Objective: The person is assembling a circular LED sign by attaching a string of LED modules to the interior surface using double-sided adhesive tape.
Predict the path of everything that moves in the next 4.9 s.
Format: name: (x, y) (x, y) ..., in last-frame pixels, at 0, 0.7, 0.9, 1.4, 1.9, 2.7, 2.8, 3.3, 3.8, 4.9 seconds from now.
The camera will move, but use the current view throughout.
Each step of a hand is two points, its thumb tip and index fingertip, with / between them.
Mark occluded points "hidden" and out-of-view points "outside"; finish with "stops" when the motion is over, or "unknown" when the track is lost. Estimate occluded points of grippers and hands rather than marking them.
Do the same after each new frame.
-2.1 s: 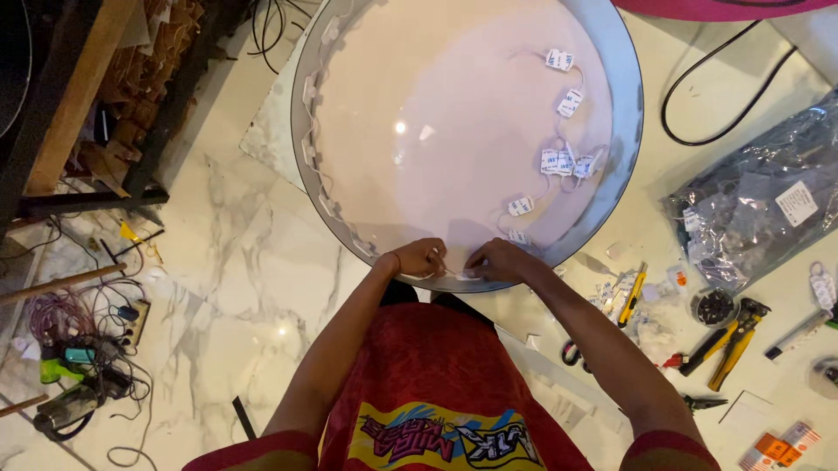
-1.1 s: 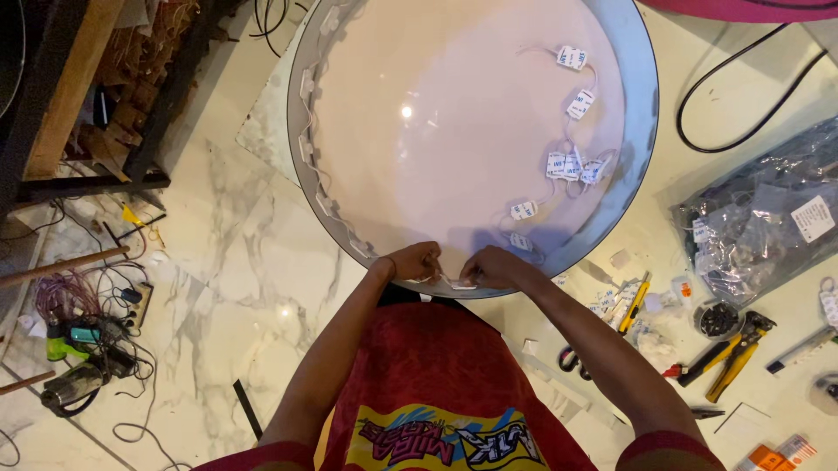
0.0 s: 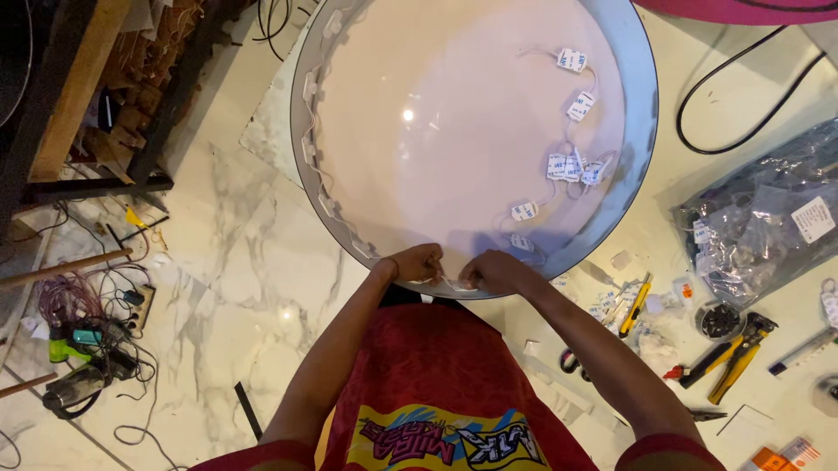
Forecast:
round sign housing with grey rim: (474, 115) (474, 115) (469, 126) (459, 136) (461, 125) stops
string of white LED modules: (524, 211) (518, 209) (518, 209) (518, 209) (518, 209) (472, 220) stops
left hand: (437, 272)/(438, 260) (437, 261)/(436, 246) (380, 256)/(329, 238) (323, 232)/(298, 192) (357, 217)/(353, 197) (424, 256)/(428, 257) (419, 255)/(424, 259) (422, 255)/(427, 251) (422, 253)/(427, 252) (422, 258)/(427, 259)
right hand: (467, 285)/(463, 281) (463, 296)/(463, 286) (464, 300)/(461, 284) (388, 299)/(397, 280) (432, 263)/(425, 267) (435, 255)/(430, 250) (430, 255)/(427, 248) (431, 264)/(428, 261) (425, 262)/(420, 262) (427, 265)/(428, 267)

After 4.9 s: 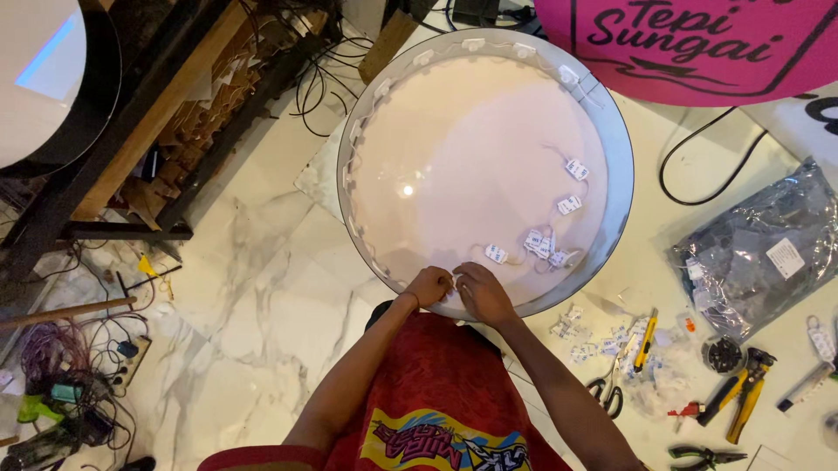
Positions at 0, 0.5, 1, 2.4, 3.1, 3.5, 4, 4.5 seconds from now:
string of white LED modules: (496, 254) (497, 257) (501, 258) (515, 248) (517, 237) (516, 235) stops
left hand: (450, 285)/(454, 288) (452, 288)/(454, 286) (450, 287)/(452, 285) (447, 300)/(454, 296) (443, 300)/(444, 296) stops
right hand: (459, 287)/(459, 290) (513, 298)/(511, 303) (498, 283)/(496, 278) (472, 305)/(469, 299) (468, 308)/(465, 303) stops

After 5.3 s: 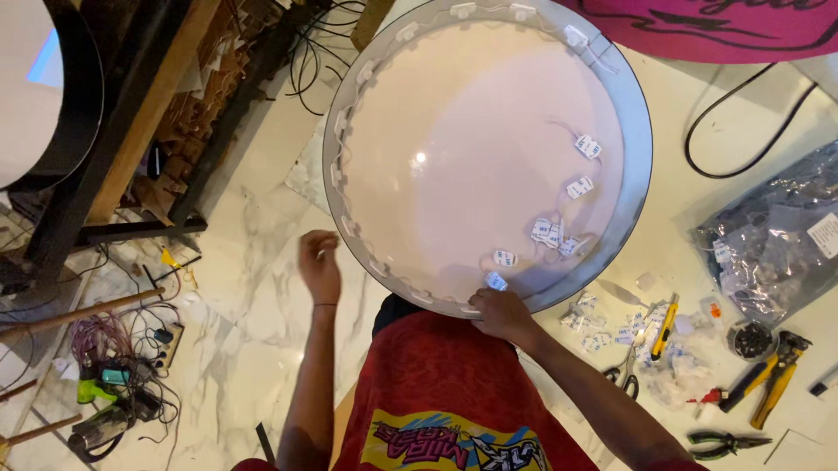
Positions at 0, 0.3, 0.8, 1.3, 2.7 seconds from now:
string of white LED modules: (504, 258) (504, 258) (504, 258) (474, 276) (497, 295)
left hand: (329, 243)/(327, 234) (393, 278)/(351, 250) (363, 253)/(336, 205) (430, 266)/(430, 249) (458, 283)/(461, 283)
right hand: (471, 323)/(473, 307) (479, 343)/(472, 305) (454, 303)/(440, 290) (471, 285)/(464, 273) (468, 291)/(470, 279)

